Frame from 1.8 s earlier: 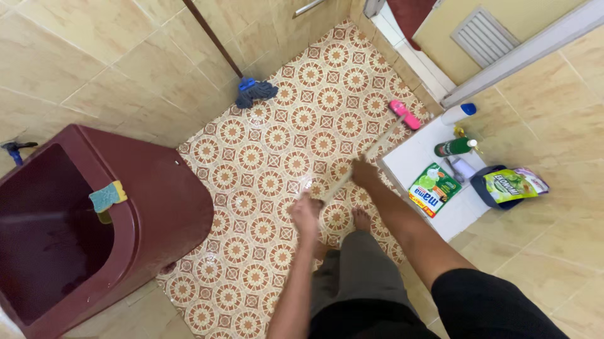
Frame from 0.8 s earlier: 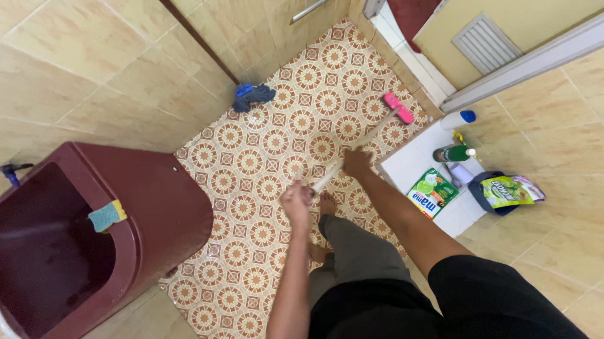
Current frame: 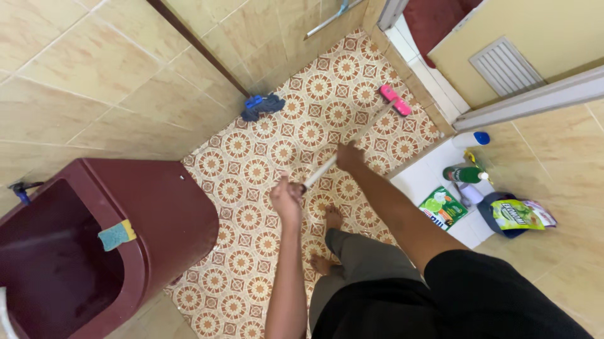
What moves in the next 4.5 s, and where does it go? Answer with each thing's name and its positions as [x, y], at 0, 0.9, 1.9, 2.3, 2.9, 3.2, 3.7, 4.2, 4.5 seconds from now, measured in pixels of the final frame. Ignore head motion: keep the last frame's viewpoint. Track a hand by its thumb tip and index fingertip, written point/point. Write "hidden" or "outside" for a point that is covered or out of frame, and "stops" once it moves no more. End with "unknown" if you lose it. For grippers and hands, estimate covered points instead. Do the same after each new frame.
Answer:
long-handled pink scrub brush: [363, 132] [308, 89] [271, 65] [294, 69] [274, 98] [327, 89] [311, 109] [368, 146] [378, 154]
left hand: [283, 177]/[289, 193] [230, 119]/[236, 137] [190, 83]/[197, 104] [228, 100]/[236, 117] [167, 102]/[173, 127] [265, 120]/[268, 129] [207, 79]/[210, 104] [298, 151]/[300, 165] [311, 178]/[307, 197]
right hand: [336, 158]/[341, 147] [285, 121]/[289, 114] [257, 103]/[262, 90] [280, 102]/[281, 88] [249, 126]/[256, 119] [305, 121]/[310, 111] [279, 126]/[287, 121] [338, 164]/[343, 155] [349, 178]/[354, 165]

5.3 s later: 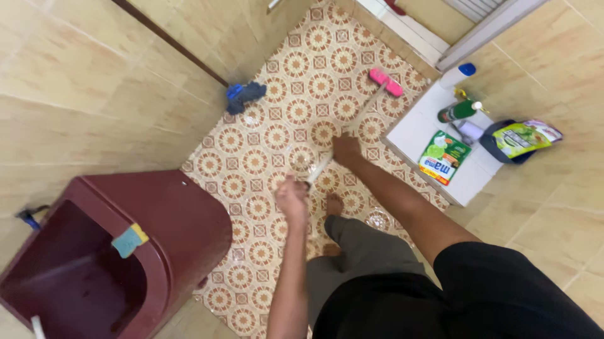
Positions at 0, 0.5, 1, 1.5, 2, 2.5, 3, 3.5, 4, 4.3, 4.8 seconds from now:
long-handled pink scrub brush: [357, 121] [306, 166] [292, 177] [300, 166] [270, 216] [265, 171] [250, 248] [231, 205] [220, 277] [208, 249] [226, 256]
left hand: [292, 179]/[301, 192] [231, 243]/[244, 260] [249, 262]/[261, 273] [268, 249]/[285, 254] outside [271, 256]/[291, 258] outside [258, 295]/[274, 290] outside [243, 338]/[257, 333] outside
right hand: [335, 155]/[337, 142] [295, 196]/[295, 186] [296, 203]/[292, 195] [305, 191]/[298, 179] [288, 241]/[284, 235] [288, 188]/[280, 182] [278, 264]/[272, 261] [262, 213]/[256, 208] [257, 284]/[250, 277] [249, 250]/[243, 245] [267, 250]/[256, 249]

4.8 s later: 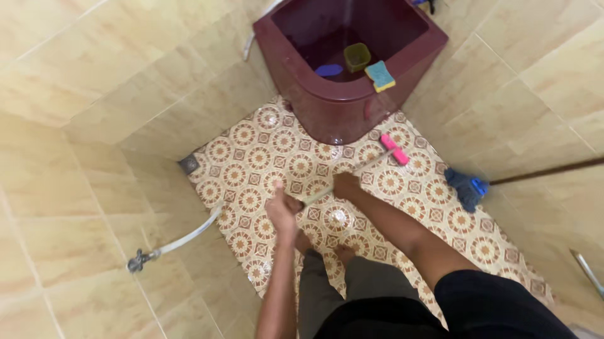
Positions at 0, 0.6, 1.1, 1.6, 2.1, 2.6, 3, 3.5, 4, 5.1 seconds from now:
long-handled pink scrub brush: [362, 168] [346, 184] [299, 218] [249, 241] [270, 164] [257, 231] [264, 210] [247, 261] [228, 239] [207, 211]
left hand: [278, 189]/[289, 208] [249, 229]/[272, 243] [185, 299]/[211, 306] outside [279, 243]/[297, 241] outside [260, 328]/[277, 318] outside outside [226, 294]/[245, 291]
right hand: [335, 195]/[336, 184] [322, 212]/[326, 203] [282, 247]/[287, 236] [258, 268]/[256, 260] [294, 190]/[286, 184] [279, 270]/[275, 264] [292, 242]/[289, 234] [278, 291]/[270, 278] [263, 261]/[257, 251] [248, 226]/[236, 222]

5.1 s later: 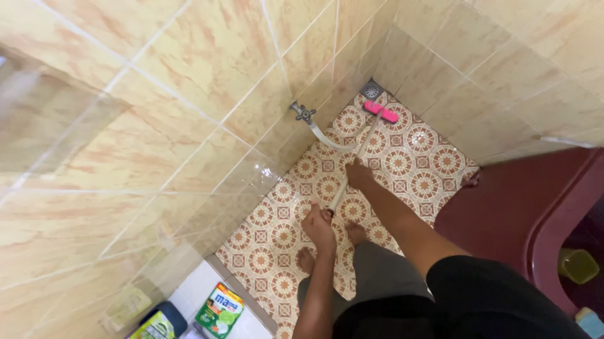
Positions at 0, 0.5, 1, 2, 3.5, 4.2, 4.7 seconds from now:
long-handled pink scrub brush: [364, 146] [340, 161] [383, 141] [383, 147] [377, 180] [408, 197] [414, 220]
left hand: [313, 203]/[325, 221] [244, 231]/[264, 240] [328, 181]/[337, 199] [323, 193]/[328, 213] [279, 199]/[290, 216] [340, 240]/[355, 252] [334, 275]/[351, 288]
right hand: [349, 180]/[347, 167] [316, 200]/[316, 193] [361, 169]/[360, 158] [359, 181]/[360, 165] [333, 202]/[337, 196] [378, 220]/[380, 212] [375, 241]/[376, 233]

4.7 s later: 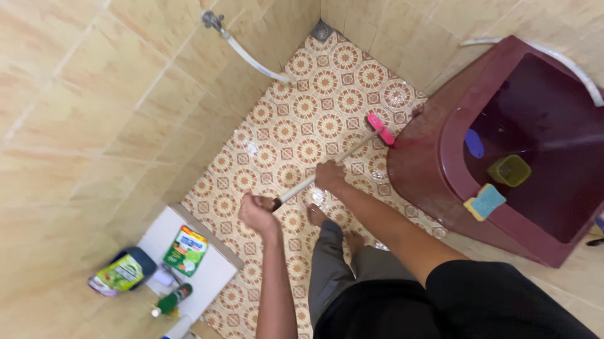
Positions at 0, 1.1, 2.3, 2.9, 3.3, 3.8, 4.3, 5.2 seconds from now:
long-handled pink scrub brush: [349, 152] [349, 175] [298, 151] [249, 157] [264, 118] [232, 100] [235, 93] [257, 88]
left hand: [247, 193]/[261, 205] [273, 253]/[285, 266] [232, 194]/[243, 212] [170, 189]/[177, 204] [197, 161]/[207, 171] [141, 139]/[154, 152] [160, 120]/[169, 133] [160, 85]/[158, 96]
right hand: [319, 178]/[322, 171] [324, 207]/[330, 194] [287, 178]/[296, 160] [242, 180]/[247, 173] [254, 151]/[260, 131] [227, 137]/[229, 126] [232, 130]/[233, 119] [235, 112]/[244, 103]

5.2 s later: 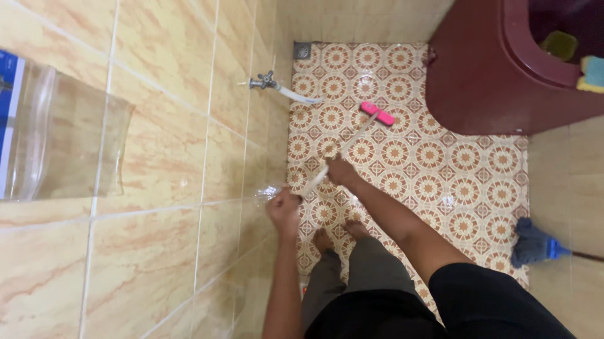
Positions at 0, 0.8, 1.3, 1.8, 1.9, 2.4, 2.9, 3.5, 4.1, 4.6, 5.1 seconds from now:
long-handled pink scrub brush: [351, 141] [402, 164] [432, 160] [505, 178] [507, 173] [546, 174] [520, 186] [524, 218] [517, 247] [551, 298] outside
left hand: [286, 188]/[292, 197] [321, 168]/[319, 187] [358, 138]/[352, 161] [449, 174]/[445, 188] [452, 152]/[453, 168] [491, 155]/[501, 164] [480, 127]/[476, 141] [461, 195]/[453, 206] [489, 174]/[483, 185] [541, 240]/[531, 251] outside
right hand: [326, 174]/[328, 162] [363, 181]/[369, 170] [379, 167]/[385, 160] [445, 189]/[457, 176] [446, 176]/[454, 171] [481, 174]/[491, 165] [457, 173]/[462, 172] [457, 210]/[475, 203] [460, 215]/[468, 214] [491, 257]/[504, 257] [524, 301]/[538, 303]

